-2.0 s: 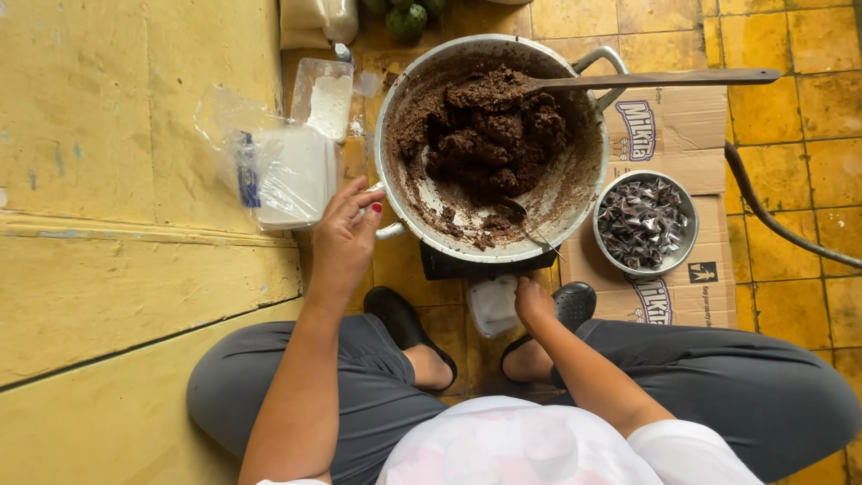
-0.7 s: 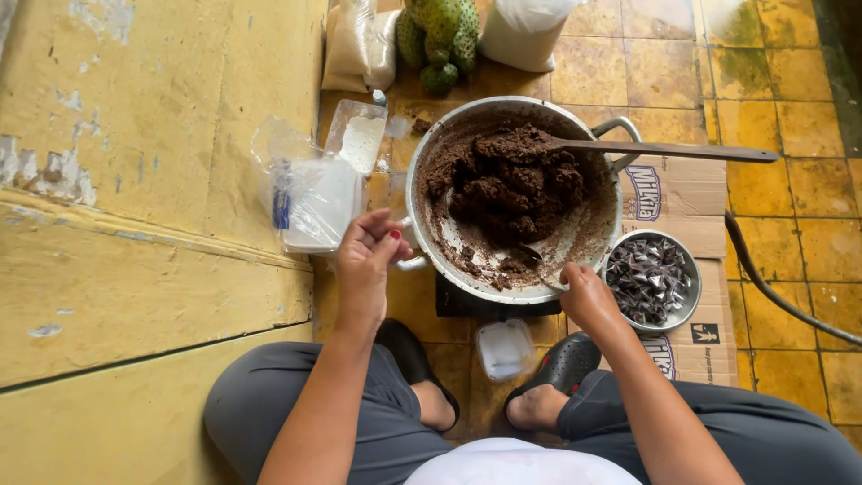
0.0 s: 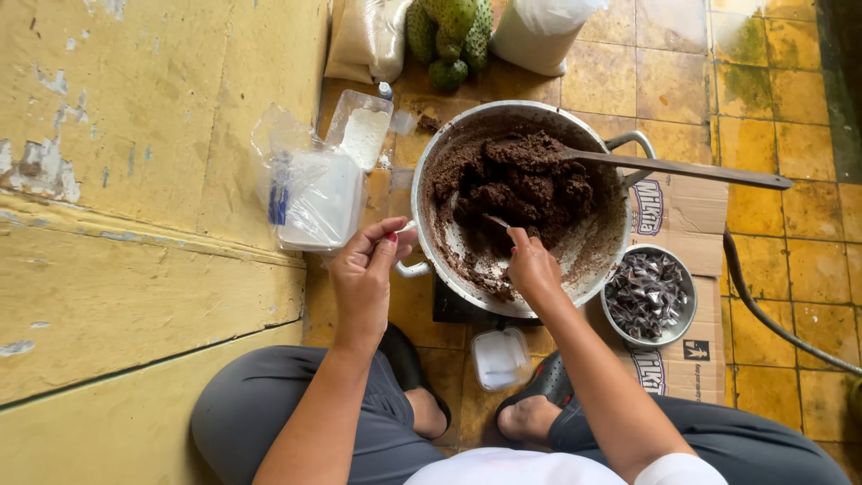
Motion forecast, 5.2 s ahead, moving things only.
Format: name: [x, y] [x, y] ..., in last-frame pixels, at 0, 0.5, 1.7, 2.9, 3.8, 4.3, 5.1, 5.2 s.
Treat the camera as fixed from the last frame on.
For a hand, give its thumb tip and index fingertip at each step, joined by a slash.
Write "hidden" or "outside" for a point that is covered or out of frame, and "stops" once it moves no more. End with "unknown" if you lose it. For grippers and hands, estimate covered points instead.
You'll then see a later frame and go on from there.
metal spoon: [504, 225] [501, 224] [495, 233] [494, 237] [506, 248] [497, 236] [514, 265] [524, 267]
small clear plastic wrapper: [403, 229] [406, 232] [402, 234] [408, 238] [416, 238] stops
left hand: [392, 236]/[401, 222] [393, 240]/[404, 226] [390, 240]/[400, 222] [398, 245]/[410, 226] [405, 244]/[418, 228] stops
right hand: [518, 250]/[511, 235] [513, 253]/[504, 234] [505, 257]/[498, 237] [508, 267]/[495, 245] [517, 274]/[508, 257] [511, 270]/[498, 244] [529, 275]/[519, 273] [538, 266]/[530, 267]

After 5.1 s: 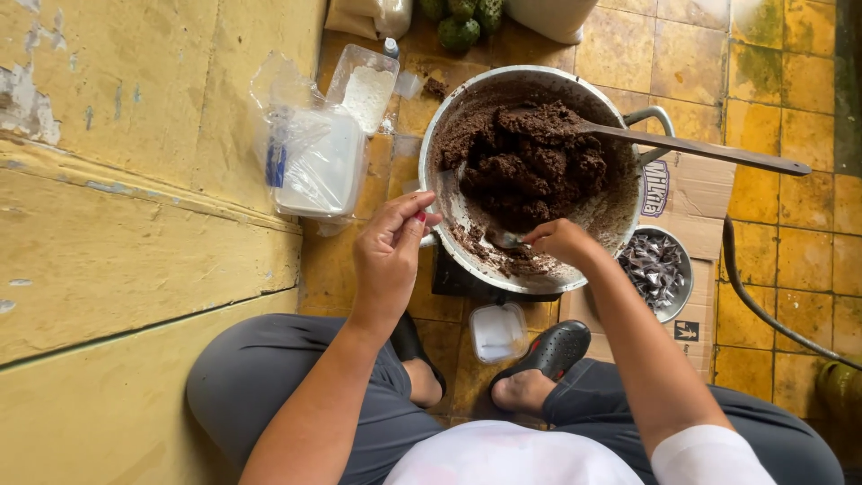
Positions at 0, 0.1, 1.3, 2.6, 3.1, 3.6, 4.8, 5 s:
metal spoon: [519, 241] [528, 243] [513, 228] [497, 228] [494, 246] [497, 248] [512, 249] [526, 258]
small clear plastic wrapper: [434, 203] [435, 204] [440, 195] [464, 218] [465, 225] [467, 228] stops
small lump of brown paste: hidden hidden [500, 220] [468, 216] [466, 226] [469, 232] stops
left hand: [419, 213]/[433, 196] [420, 213]/[433, 198] [419, 214]/[438, 200] [462, 237]/[460, 204] [458, 244]/[455, 209] stops
right hand: [535, 252]/[524, 249] [544, 243]/[535, 244] [541, 250]/[526, 247] [523, 261]/[509, 242] [513, 275]/[507, 251] [518, 281]/[514, 257] [533, 276]/[526, 255] [538, 274]/[530, 252]

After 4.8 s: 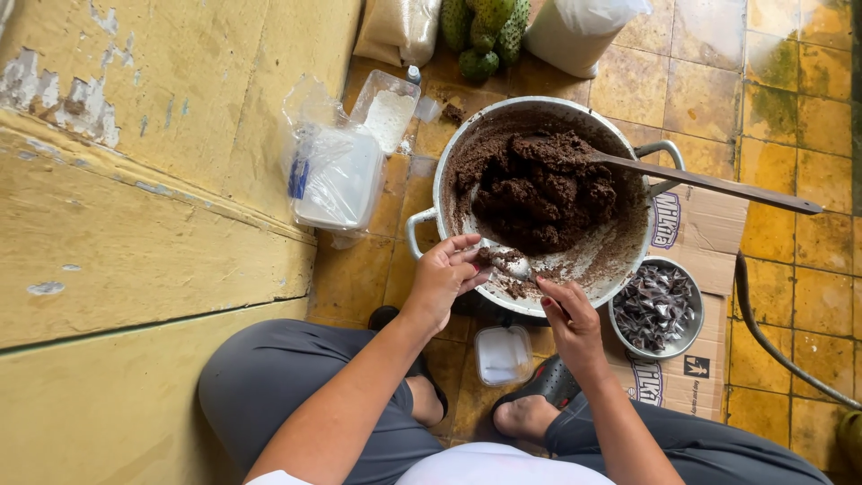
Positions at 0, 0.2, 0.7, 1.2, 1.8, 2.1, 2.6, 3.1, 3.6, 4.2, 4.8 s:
metal spoon: [525, 272] [539, 281] [560, 283] [577, 282] stops
small clear plastic wrapper: [482, 253] [484, 251] [485, 254] [498, 271] [500, 276] [509, 276] [511, 281] [532, 308] [529, 318] [523, 297] [519, 299]
small lump of brown paste: [485, 255] [485, 254] [488, 257] [499, 273] [501, 277] [510, 276] [509, 279] [528, 313] [525, 314] [519, 296] [519, 299]
left hand: [473, 274]/[478, 238] [472, 271]/[475, 233] [469, 260]/[466, 233] [483, 266]/[490, 260] [488, 269]/[491, 266] [505, 288]/[505, 259] [511, 284]/[512, 265] [516, 308]/[522, 299] [527, 325]/[534, 288] [522, 306]/[524, 284] [515, 299]/[522, 284]
right hand: [544, 300]/[538, 280] [549, 299]/[543, 276] [561, 297]/[562, 286] [513, 284]/[512, 266] [520, 288]/[507, 268] [528, 286]/[515, 267] [529, 298]/[532, 289] [549, 292]/[546, 293] [561, 290]/[555, 276] [553, 309]/[552, 306] [539, 298]/[500, 257]

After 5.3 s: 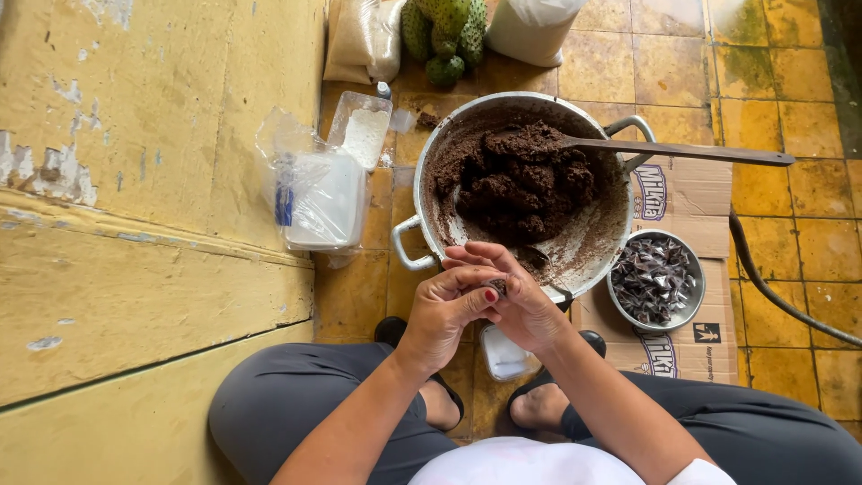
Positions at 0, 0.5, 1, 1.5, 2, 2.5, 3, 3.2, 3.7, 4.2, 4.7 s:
small clear plastic wrapper: [497, 287] [492, 282] [485, 267] [493, 280] [490, 279] [477, 262] [475, 264] [476, 264] [496, 269] [605, 283] [654, 275]
small lump of brown paste: [497, 287] [490, 282] [485, 267] [493, 280] [490, 279] [477, 264] [475, 265] [476, 265] [496, 269] [605, 283] [653, 277]
left hand: [496, 288]/[497, 272] [497, 291]/[497, 274] [476, 262]/[480, 250] [483, 269]/[491, 261] [479, 264]/[481, 267] [463, 257]/[468, 248] [465, 259]/[468, 252] [466, 260]/[467, 253] [485, 263]/[489, 254] [583, 279]/[590, 271] [633, 262]/[632, 248]
right hand: [518, 281]/[473, 247] [499, 278]/[478, 228] [485, 278]/[487, 258] [501, 268]/[496, 270] [497, 261]/[497, 272] [490, 274]/[481, 250] [489, 271]/[482, 252] [489, 272]/[483, 253] [507, 273]/[501, 258] [625, 286]/[617, 278] [709, 269]/[676, 249]

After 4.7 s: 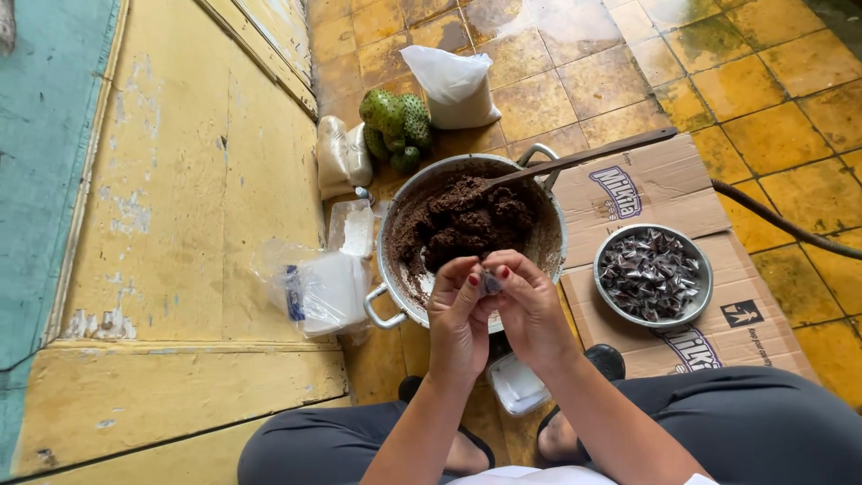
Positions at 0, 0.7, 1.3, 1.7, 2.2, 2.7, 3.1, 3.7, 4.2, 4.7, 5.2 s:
small clear plastic wrapper: [489, 280] [498, 285] [500, 285] [497, 281] [483, 282] [475, 269] [473, 274] [474, 280] [487, 287] [624, 221] hidden
small lump of brown paste: [489, 282] hidden hidden hidden [483, 282] [475, 270] [473, 274] [474, 280] [556, 248] [624, 221] hidden
left hand: [472, 275]/[475, 264] [491, 290]/[494, 280] [492, 289]/[494, 283] [489, 281]/[492, 277] [471, 279]/[469, 267] [466, 278]/[466, 269] [464, 278]/[457, 261] [462, 282]/[457, 264] [481, 292]/[482, 283] [473, 301]/[472, 283] [410, 348]/[415, 340]
right hand: [517, 263]/[496, 255] [512, 276]/[497, 273] [513, 276]/[493, 267] [508, 271]/[483, 261] [494, 270]/[491, 271] [484, 276]/[477, 258] [486, 268]/[480, 267] [491, 281]/[478, 271] [491, 279]/[485, 275] [647, 210]/[640, 201] [650, 272]/[663, 266]

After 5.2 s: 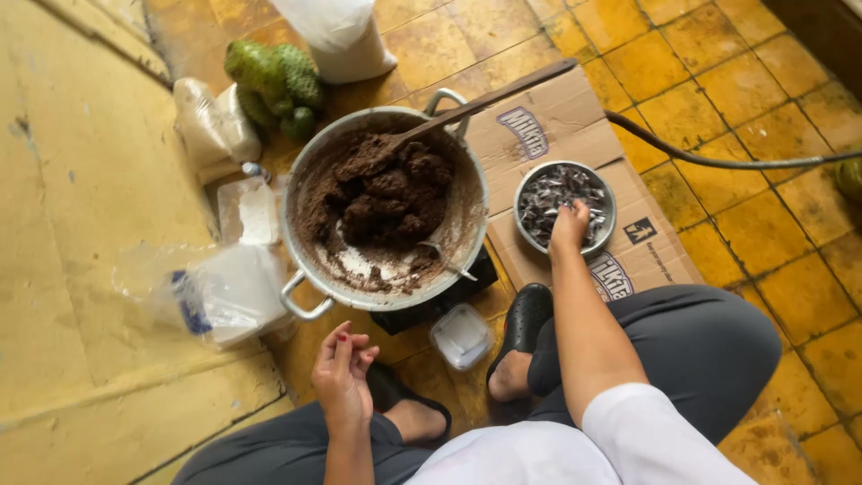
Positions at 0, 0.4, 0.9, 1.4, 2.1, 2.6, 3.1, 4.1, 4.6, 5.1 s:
metal spoon: [446, 263] [446, 263] [446, 263] [446, 263] [446, 263] [446, 263] [446, 263] [446, 263] [370, 238] [353, 236]
small clear plastic wrapper: hidden hidden hidden hidden [458, 321] [448, 318] [434, 308] [397, 318] [465, 324] [457, 325]
left hand: [343, 336]/[348, 326] [328, 330]/[345, 320] [367, 330]/[376, 321] [432, 327]/[436, 320] [447, 332]/[442, 320] [445, 317]/[444, 312] [417, 306]/[429, 313] [389, 319]/[372, 302] [474, 332]/[482, 325] [461, 338]/[471, 327]
right hand: [563, 206]/[574, 198] [487, 306]/[491, 299] [477, 337]/[457, 330] [472, 327]/[467, 327] [467, 319]/[472, 320] [442, 310]/[458, 329] [444, 315]/[456, 325] [475, 251]/[469, 245] [404, 243]/[397, 234] [396, 245]/[374, 228]

